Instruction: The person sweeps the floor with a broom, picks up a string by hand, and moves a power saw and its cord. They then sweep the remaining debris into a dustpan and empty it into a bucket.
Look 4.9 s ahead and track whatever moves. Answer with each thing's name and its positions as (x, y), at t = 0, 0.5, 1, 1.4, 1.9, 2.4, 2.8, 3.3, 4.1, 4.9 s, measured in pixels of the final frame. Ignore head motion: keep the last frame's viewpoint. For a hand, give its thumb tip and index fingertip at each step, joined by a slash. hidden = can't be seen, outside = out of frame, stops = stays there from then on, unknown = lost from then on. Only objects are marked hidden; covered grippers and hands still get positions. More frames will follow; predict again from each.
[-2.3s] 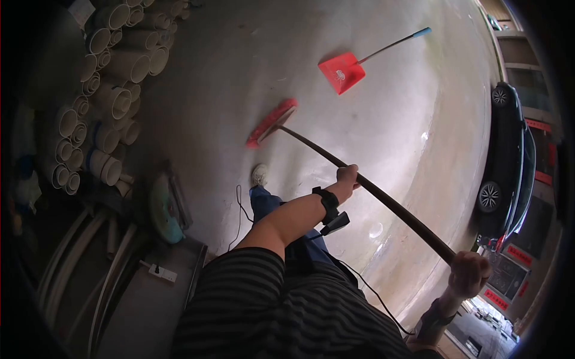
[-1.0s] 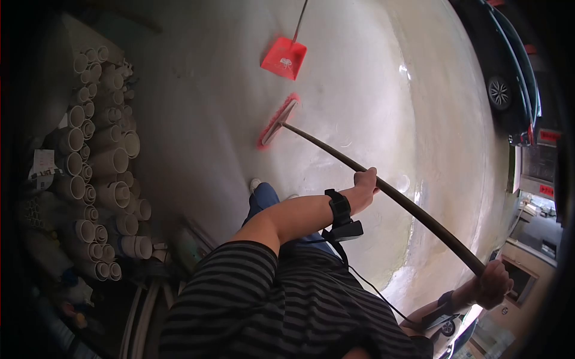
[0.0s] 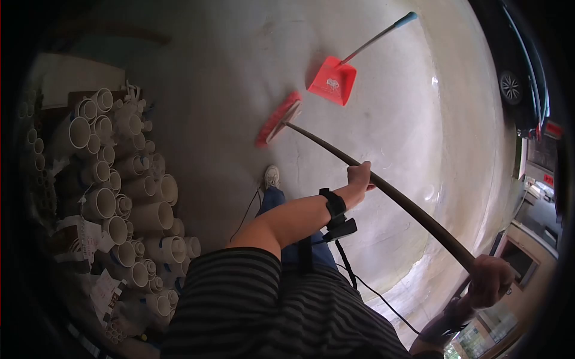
red broom with wooden handle: (340, 154) (366, 183) (254, 61) (380, 126) (448, 214) (437, 194) (400, 187) (390, 194) (338, 72) (353, 39)
red dustpan with long blue-tipped handle: (333, 80) (333, 80) (333, 80) (333, 80) (333, 80) (333, 80) (362, 79) (370, 57) outside (191, 56)
left hand: (369, 163)/(370, 172) (390, 185)/(388, 190) (273, 87)/(274, 92) (394, 161)/(392, 172) (398, 129)/(392, 135) (417, 36)/(405, 42) (407, 47)/(405, 46) (381, 21)/(381, 31) (163, 10)/(179, 8) (144, 69)/(152, 69)
right hand: (491, 268)/(487, 279) (488, 323)/(487, 321) (370, 132)/(373, 147) (524, 251)/(519, 259) (495, 325)/(483, 333) (474, 306)/(474, 308) (401, 255)/(401, 259) (391, 264)/(390, 266) (368, 102)/(376, 109) (390, 49)/(402, 53)

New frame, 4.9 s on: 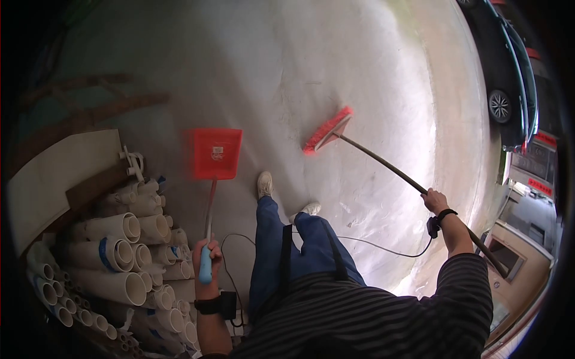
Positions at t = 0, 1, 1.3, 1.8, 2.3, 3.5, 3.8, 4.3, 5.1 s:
red broom with wooden handle: (394, 169) (408, 190) (424, 199) (405, 111) (424, 174) (437, 209) (447, 210) (450, 211) (457, 242)
red dustpan with long blue-tipped handle: (217, 154) (266, 131) (285, 106) (296, 70) (348, 78) (344, 74) stops
left hand: (204, 241)/(213, 238) (283, 198)/(287, 203) (313, 162)/(320, 165) (346, 65)/(351, 73) (389, 43)/(391, 47) (421, 210)/(421, 212) (398, 180)/(399, 183) (429, 215)/(428, 215) (435, 243)/(433, 243)
right hand: (423, 196)/(431, 196) (431, 219)/(433, 223) (439, 229)/(439, 235) (418, 141)/(417, 148) (441, 214)/(442, 222) (489, 296)/(493, 296) (501, 281)/(505, 263) (508, 270)/(503, 276) (477, 316)/(472, 318)

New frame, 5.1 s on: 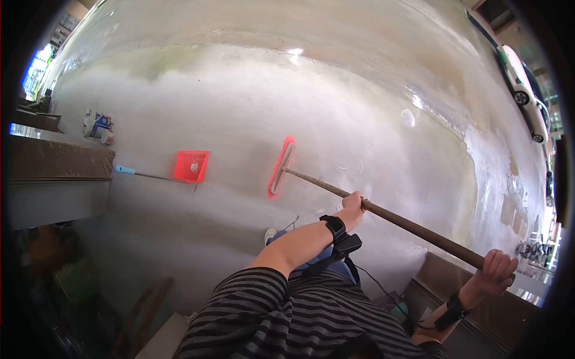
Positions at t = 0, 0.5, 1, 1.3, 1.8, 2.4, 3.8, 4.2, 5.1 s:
red broom with wooden handle: (340, 192) (197, 90) (258, 87) (295, 137) (256, 99) (262, 47) (230, 44) (285, 68) (316, 16)
left hand: (357, 192)/(357, 193) (227, 104)/(225, 107) (301, 119)/(303, 122) (296, 133)/(296, 128) (247, 104)/(245, 105) (233, 68)/(230, 72) (243, 67)/(241, 68) (305, 110)/(304, 113) (322, 49)/(320, 51)
right hand: (507, 271)/(500, 275) (246, 92)/(256, 98) (279, 34)/(282, 35) outside (78, 276)/(68, 269) (86, 19)/outside (245, 20)/(245, 26) (324, 28)/(322, 31) outside

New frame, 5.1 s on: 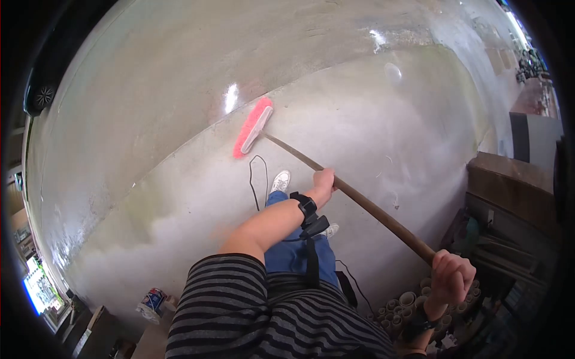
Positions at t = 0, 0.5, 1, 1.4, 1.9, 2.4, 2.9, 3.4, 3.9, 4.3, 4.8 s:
red broom with wooden handle: (312, 163) (340, 187) (370, 269) (393, 212) (442, 160) (455, 126) (446, 215) (408, 210) (391, 250) (391, 244) (432, 273)
left hand: (334, 171)/(334, 174) (351, 196)/(349, 200) (371, 279)/(368, 280) (380, 210)/(377, 212) (421, 192)/(419, 192) (430, 152)/(429, 153) (422, 243)/(418, 245) (375, 216)/(373, 216) (378, 263)/(374, 264) (372, 244)/(371, 245) (419, 276)/(417, 278)
right hand: (452, 276)/(452, 285) (449, 328)/(438, 335) outside outside (520, 259)/(514, 274) (509, 243)/(501, 252) (486, 327)/(475, 333) (426, 334)/(415, 341) outside (453, 337)/(443, 345) outside

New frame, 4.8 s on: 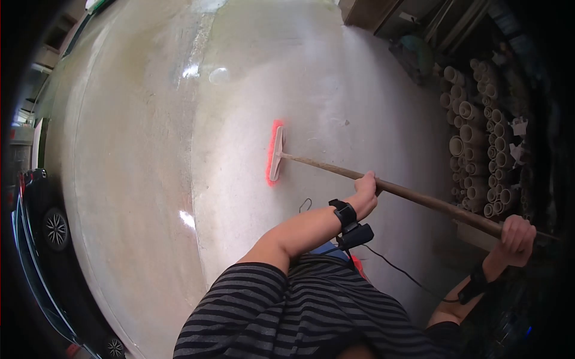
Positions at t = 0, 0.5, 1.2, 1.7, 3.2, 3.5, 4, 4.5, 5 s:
red broom with wooden handle: (346, 172) (202, 57) (269, 24) (299, 46) outside outside outside outside (351, 7)
left hand: (371, 171)/(372, 174) (231, 69)/(231, 71) (304, 47)/(304, 53) (323, 86)/(324, 91) (323, 17)/(319, 20) outside (336, 3)/(333, 5) (339, 2)/(337, 2) (333, 35)/(332, 35)
right hand: (528, 237)/(522, 250) (294, 32)/(297, 46) outside outside/(395, 12) outside outside outside outside outside

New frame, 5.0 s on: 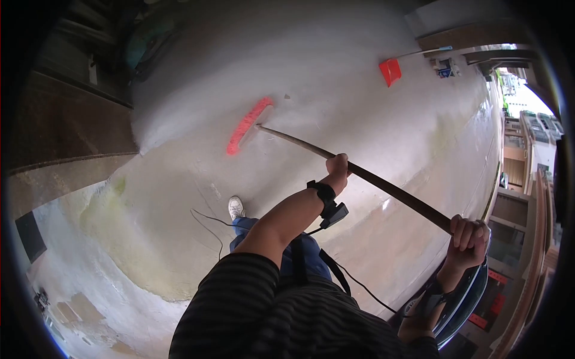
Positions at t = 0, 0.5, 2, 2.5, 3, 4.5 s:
red broom with wooden handle: (319, 151) (384, 169) (434, 93) (437, 129) (430, 68) (419, 69)
left hand: (346, 156)/(345, 157) (366, 162)/(364, 165) (412, 92)/(412, 92) (403, 135)/(403, 136) (401, 54)/(400, 54) (386, 63)/(385, 60)
right hand: (481, 230)/(474, 245) (497, 200)/(492, 209) (484, 82)/(485, 84) (471, 96)/(471, 96) (471, 18)/(469, 16) (450, 21)/(446, 14)

